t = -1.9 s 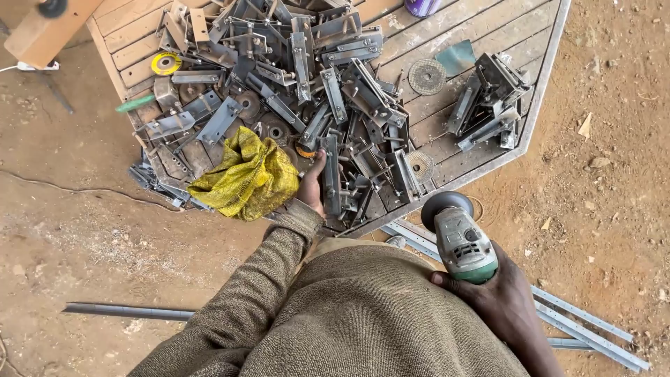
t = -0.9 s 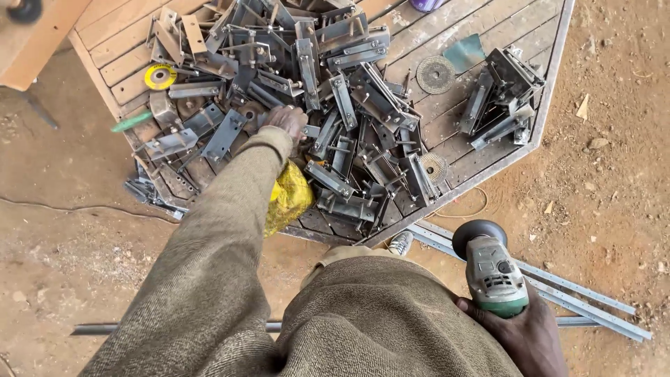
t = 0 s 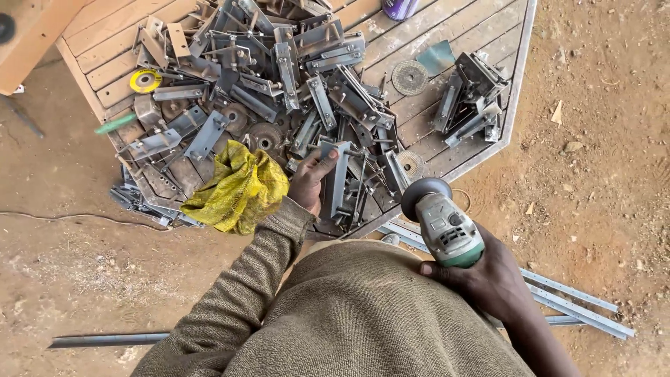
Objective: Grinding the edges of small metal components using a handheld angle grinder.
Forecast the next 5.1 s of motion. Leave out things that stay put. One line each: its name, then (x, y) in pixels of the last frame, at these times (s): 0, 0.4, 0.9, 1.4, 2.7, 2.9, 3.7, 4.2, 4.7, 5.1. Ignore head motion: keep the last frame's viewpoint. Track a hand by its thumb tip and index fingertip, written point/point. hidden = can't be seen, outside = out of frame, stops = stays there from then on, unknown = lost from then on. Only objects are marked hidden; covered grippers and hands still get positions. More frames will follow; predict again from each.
green and grey angle grinder: (446, 227) (448, 233) (439, 240) (447, 231) (444, 232) (438, 226) (438, 233) (445, 245) stops
steel angle bracket with bolts: (335, 178) (361, 198) (379, 203) (382, 184) (358, 170) (361, 173) (370, 174) (363, 178) (356, 160) (354, 170)
left hand: (337, 155)/(339, 143) (363, 167)/(362, 169) (378, 175)/(377, 172) (385, 177)/(383, 166) (322, 133)/(339, 149) (327, 134)/(336, 151) (333, 144)/(363, 155) (320, 142)/(354, 153) (313, 104)/(331, 110) (342, 121)/(319, 123)
right hand: (422, 269)/(441, 232) (422, 279)/(447, 245) (419, 286)/(438, 247) (424, 287)/(439, 240) (429, 294)/(434, 248) (430, 294)/(427, 245) (433, 315)/(419, 256) (438, 320)/(427, 266) (426, 309)/(423, 258) (422, 300)/(445, 256)

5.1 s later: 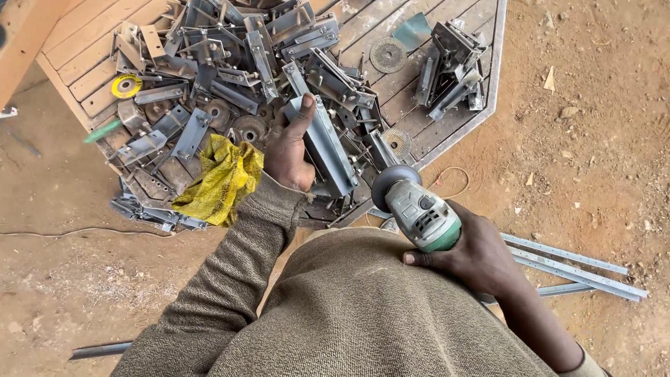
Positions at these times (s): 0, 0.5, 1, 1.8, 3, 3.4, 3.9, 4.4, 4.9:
green and grey angle grinder: (420, 213) (430, 213) (435, 212) (418, 203) (418, 201) (417, 200) (422, 202) stops
steel angle bracket with bolts: (326, 145) (329, 157) (319, 176) (329, 179) (340, 165) (336, 162) (340, 162) (337, 162) (341, 157)
left hand: (309, 97)/(292, 105) (318, 118)/(301, 127) (325, 157)/(303, 151) (323, 151)/(301, 158) (345, 128)/(303, 125) (342, 128)/(313, 124) (344, 125)/(315, 123) (342, 126)/(311, 123) (348, 124)/(317, 117)
right hand: (402, 265)/(425, 221) (404, 257)/(434, 224) (405, 256)/(434, 227) (399, 242)/(428, 215) (402, 240)/(427, 211) (401, 241)/(427, 212) (401, 241)/(426, 209) (405, 245)/(430, 211) (405, 246)/(431, 212)

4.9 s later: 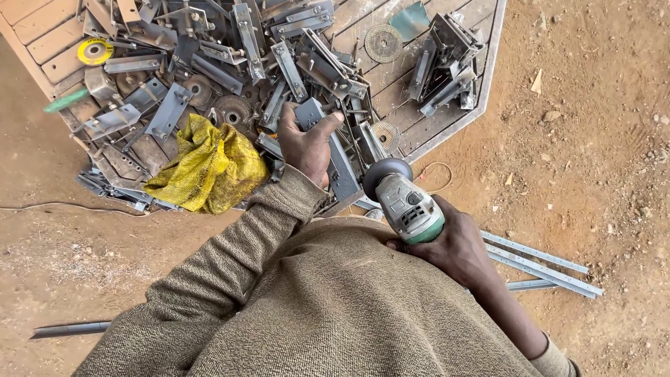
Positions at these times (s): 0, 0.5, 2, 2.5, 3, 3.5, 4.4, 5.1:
green and grey angle grinder: (407, 206) (411, 203) (427, 200) (426, 191) (422, 202) (431, 197) (435, 193) (436, 200)
steel angle bracket with bolts: (329, 150) (322, 146) (313, 122) (330, 113) (323, 100) (335, 99) (302, 111) (324, 134)
left hand: (338, 116)/(306, 105) (328, 110)/(301, 105) (273, 95)/(300, 91) (275, 72)/(314, 88) (264, 55)/(311, 76) (337, 88)/(315, 83) (307, 119)/(298, 120) (329, 138)/(327, 136)
right hand: (388, 246)/(416, 213) (386, 241)/(415, 208) (405, 247)/(423, 213) (411, 251)/(403, 212) (411, 263)/(399, 214) (416, 248)/(410, 211) (420, 239)/(419, 206) (416, 242)/(415, 209)

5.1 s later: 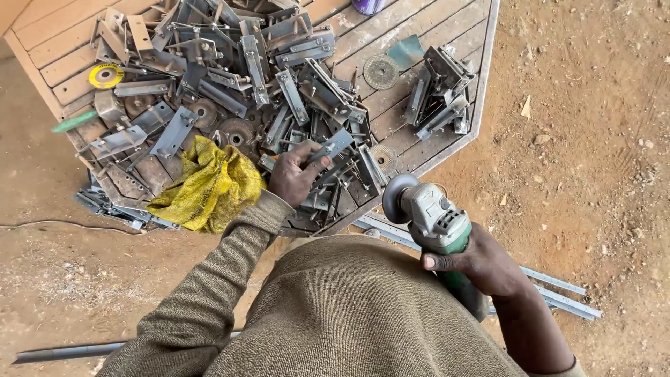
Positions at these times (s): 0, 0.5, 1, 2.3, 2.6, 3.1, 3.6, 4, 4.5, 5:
green and grey angle grinder: (435, 218) (439, 219) (428, 228) (437, 217) (436, 220) (437, 220) (439, 221) (423, 227) (433, 232) (433, 231)
steel angle bracket with bolts: (327, 154) (343, 175) (355, 163) (332, 166) (331, 172) (308, 134) (318, 181) (342, 212) (343, 219) (355, 216)
left hand: (331, 158)/(330, 155) (350, 187)/(350, 183) (362, 194)/(365, 191) (335, 161)/(336, 159) (320, 162)/(327, 134) (314, 136)/(316, 103) (320, 157)/(324, 149) (344, 184)/(347, 183) (350, 196)/(348, 194) (357, 191)/(355, 187)
right hand: (417, 259)/(415, 226) (426, 261)/(423, 230) (420, 278)/(415, 238) (416, 262)/(421, 227) (414, 264)/(420, 229) (413, 264)/(419, 231) (416, 271)/(426, 235) (410, 278)/(418, 238) (411, 280)/(424, 247) (409, 277)/(423, 245)

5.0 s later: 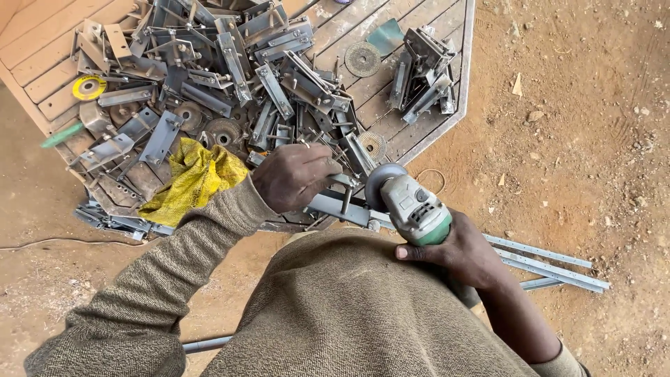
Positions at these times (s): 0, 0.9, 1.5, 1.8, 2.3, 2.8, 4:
green and grey angle grinder: (414, 208) (403, 202) (403, 193) (400, 192) (407, 194) (424, 207) (324, 260)
steel angle bracket with bolts: (337, 201) (318, 135) (320, 120) (328, 123) (322, 138) (338, 168) (205, 279)
left hand: (336, 176)/(335, 172) (335, 176)/(331, 171) (332, 167)/(328, 165) (339, 169)/(336, 168) (336, 171)/(331, 171) (335, 181)/(331, 180) (129, 291)/(191, 259)
right hand: (393, 256)/(406, 224) (391, 250)/(399, 215) (391, 240)/(395, 206) (386, 241)/(391, 205) (391, 239)/(400, 210) (410, 252)/(418, 222) (320, 306)/(323, 279)

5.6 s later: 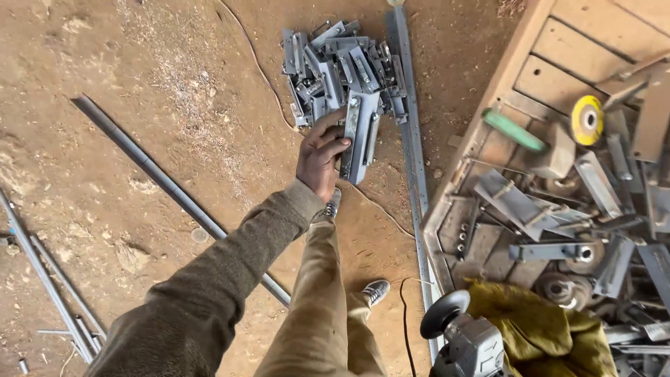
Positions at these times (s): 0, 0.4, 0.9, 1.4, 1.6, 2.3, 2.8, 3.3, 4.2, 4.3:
green and grey angle grinder: hidden hidden (395, 190) (425, 333) outside outside outside outside outside outside
steel angle bracket with bolts: (359, 136) (326, 111) (327, 91) (327, 91) (327, 91) (327, 91) hidden hidden hidden hidden
blue-grey steel bracket with bolts: (613, 266) (613, 266) (613, 266) (613, 266) (613, 266) (613, 266) (613, 266) (611, 262) (659, 318) outside
left hand: (349, 140)/(344, 109) (325, 112)/(319, 91) (320, 118)/(316, 97) (326, 191)/(328, 186) (335, 230)/(339, 225) (543, 304)/(523, 296) (502, 210)/(512, 200) (577, 264)/(587, 258) (653, 275)/(609, 259) outside/(645, 279)

